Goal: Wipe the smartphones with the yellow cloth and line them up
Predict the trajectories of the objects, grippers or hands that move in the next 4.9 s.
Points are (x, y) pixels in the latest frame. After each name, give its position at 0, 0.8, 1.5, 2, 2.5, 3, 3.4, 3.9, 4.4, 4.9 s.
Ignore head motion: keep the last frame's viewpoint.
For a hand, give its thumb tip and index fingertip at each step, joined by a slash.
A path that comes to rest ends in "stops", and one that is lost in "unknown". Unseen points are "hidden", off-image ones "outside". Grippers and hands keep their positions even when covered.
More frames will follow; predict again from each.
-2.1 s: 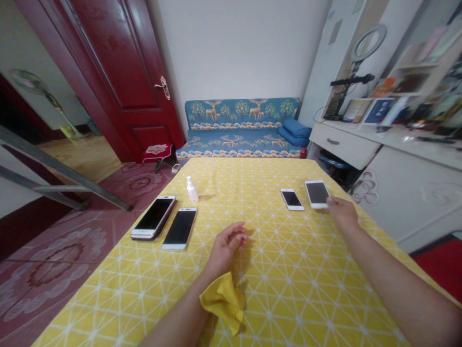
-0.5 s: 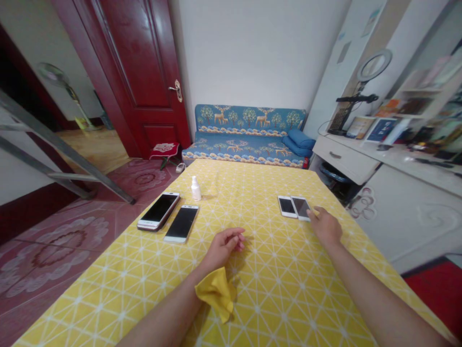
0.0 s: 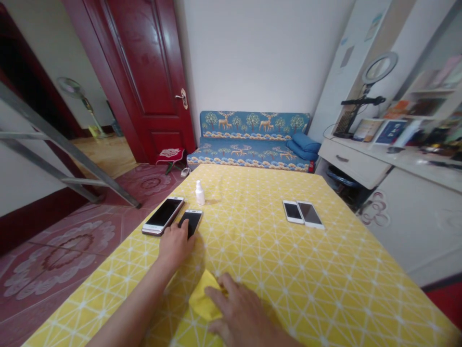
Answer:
white smartphone: (189, 226) (248, 232) (247, 233) (263, 254) (257, 250) (253, 246) (255, 253) (249, 241) (249, 238) (254, 249)
yellow cloth: (206, 296) (283, 228) (247, 244) (277, 223) (239, 250) (254, 234) (255, 231) (265, 238) (231, 256) (278, 222)
left hand: (192, 233)/(185, 219) (255, 237)/(254, 227) (241, 228)/(255, 230) (256, 247)/(265, 231) unknown
right hand: (211, 337)/(207, 298) (287, 228)/(287, 227) (256, 255)/(248, 252) (277, 235)/(271, 223) (250, 268)/(236, 259) (260, 251)/(249, 238) (262, 248)/(250, 236) (269, 242)/(263, 236) (240, 272)/(228, 263) (279, 239)/(270, 224)

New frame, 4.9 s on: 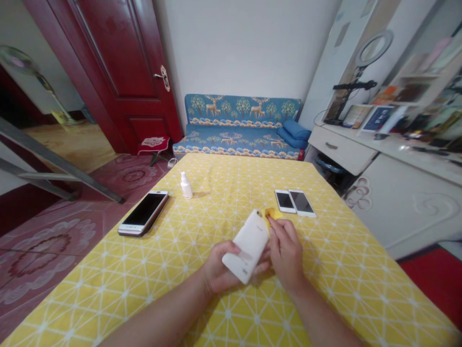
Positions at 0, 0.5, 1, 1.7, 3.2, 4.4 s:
white smartphone: (247, 246) (227, 222) (263, 237) (316, 243) (316, 204) (320, 205)
yellow cloth: (272, 216) (232, 291) (232, 291) (232, 291) (232, 291) (237, 252)
left hand: (241, 251)/(263, 236) (223, 216)/(235, 214) (249, 253)/(260, 230) (252, 254)/(265, 247) (253, 251)/(265, 247) (228, 225)/(233, 221)
right hand: (273, 232)/(264, 217) (238, 261)/(236, 253) (250, 248)/(261, 222) (307, 247)/(317, 233) (309, 199)/(312, 195) (243, 251)/(243, 252)

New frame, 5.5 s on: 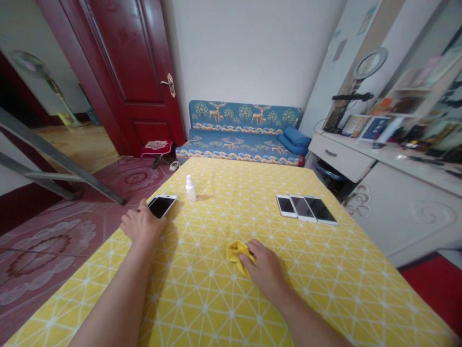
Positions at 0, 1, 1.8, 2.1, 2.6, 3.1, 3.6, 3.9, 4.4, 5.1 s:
white and rose-gold smartphone: (156, 210) (187, 231) (236, 235) (239, 236) (247, 247) (252, 254) (256, 257) (246, 240) (255, 255) (244, 235)
yellow cloth: (239, 254) (239, 255) (267, 233) (253, 244) (264, 233) (249, 243) (263, 222) (237, 262) (273, 225) (266, 242)
left hand: (165, 213)/(144, 202) (195, 243)/(187, 219) (230, 226)/(244, 228) (228, 226)/(247, 235) (237, 234)/(259, 251) (231, 235)/(257, 263) (239, 241)/(263, 262) (222, 229)/(247, 255) (244, 241)/(264, 259) (236, 232)/(242, 233)
right hand: (244, 254)/(245, 256) (244, 254)/(244, 256) (270, 232)/(269, 230) (256, 249)/(251, 243) (266, 236)/(260, 233) (255, 255)/(244, 240) (270, 237)/(262, 220) (245, 274)/(230, 262) (280, 233)/(270, 220) (269, 247)/(263, 234)

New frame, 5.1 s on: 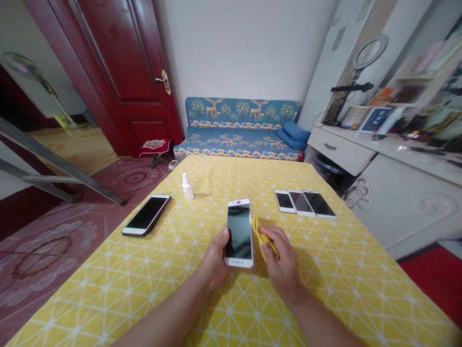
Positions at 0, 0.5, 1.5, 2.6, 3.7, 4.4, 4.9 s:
white and rose-gold smartphone: (239, 232) (251, 238) (219, 226) (335, 246) (340, 245) stops
yellow cloth: (263, 238) (232, 265) (223, 310) (223, 310) (223, 310) (233, 256) (232, 262)
left hand: (233, 229)/(239, 230) (231, 230)/(258, 250) (215, 219)/(228, 216) (254, 250)/(259, 243) (250, 245)/(253, 235) (207, 215)/(212, 210) (161, 217)/(143, 209)
right hand: (266, 243)/(259, 230) (242, 271)/(230, 258) (238, 275)/(231, 255) (321, 250)/(324, 233) (260, 272)/(255, 261) (231, 249)/(229, 243) (228, 256)/(224, 251)

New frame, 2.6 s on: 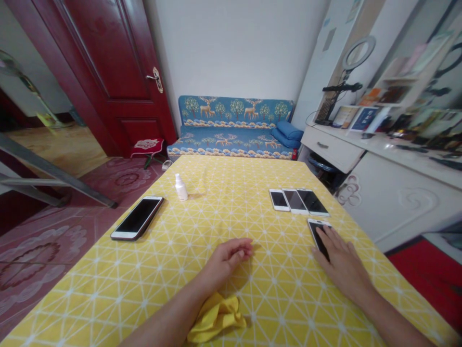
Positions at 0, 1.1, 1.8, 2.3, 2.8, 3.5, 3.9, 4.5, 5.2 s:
smartphone in a brown case: (137, 217) (137, 217) (137, 217) (142, 212) (154, 195) (224, 227) (238, 251) stops
yellow cloth: (217, 317) (217, 317) (228, 258) (226, 264) (228, 258) (219, 251) (260, 220) (229, 236) (235, 236)
left hand: (249, 251)/(254, 243) (245, 245)/(248, 235) (202, 217)/(207, 211) (154, 220)/(135, 212) (169, 207)/(153, 197) (215, 223)/(236, 232) (233, 235)/(255, 249) (219, 232)/(248, 256) (221, 229)/(248, 250)
right hand: (315, 248)/(318, 231) (255, 273)/(251, 262) (226, 250)/(224, 244) (224, 258)/(219, 252) (224, 252)/(223, 239) (228, 252)/(217, 243) (261, 222)/(261, 219) (240, 245)/(227, 232) (244, 242)/(228, 231)

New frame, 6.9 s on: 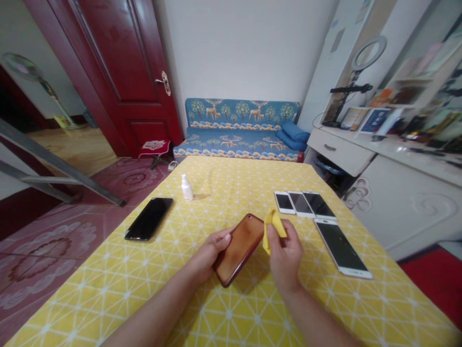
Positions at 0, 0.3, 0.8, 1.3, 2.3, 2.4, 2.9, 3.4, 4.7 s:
smartphone in a brown case: (239, 250) (242, 258) (230, 240) (237, 249) (227, 224) (224, 224) (227, 223) (249, 237) (316, 243)
yellow cloth: (273, 228) (271, 221) (263, 231) (256, 228) (238, 270) stops
left hand: (234, 236)/(245, 227) (237, 243)/(249, 234) (224, 224)/(253, 237) (236, 235)/(252, 240) (225, 225)/(227, 212) (222, 223)/(223, 210) (221, 223)/(222, 210) (244, 243)/(250, 225) (245, 243)/(250, 237)
right hand: (270, 228)/(271, 224) (270, 225)/(269, 220) (261, 226)/(262, 225) (259, 228)/(257, 223) (237, 251)/(237, 227) (239, 251)/(238, 227) (236, 249)/(246, 222) (250, 253)/(248, 230) (309, 247)/(316, 232)

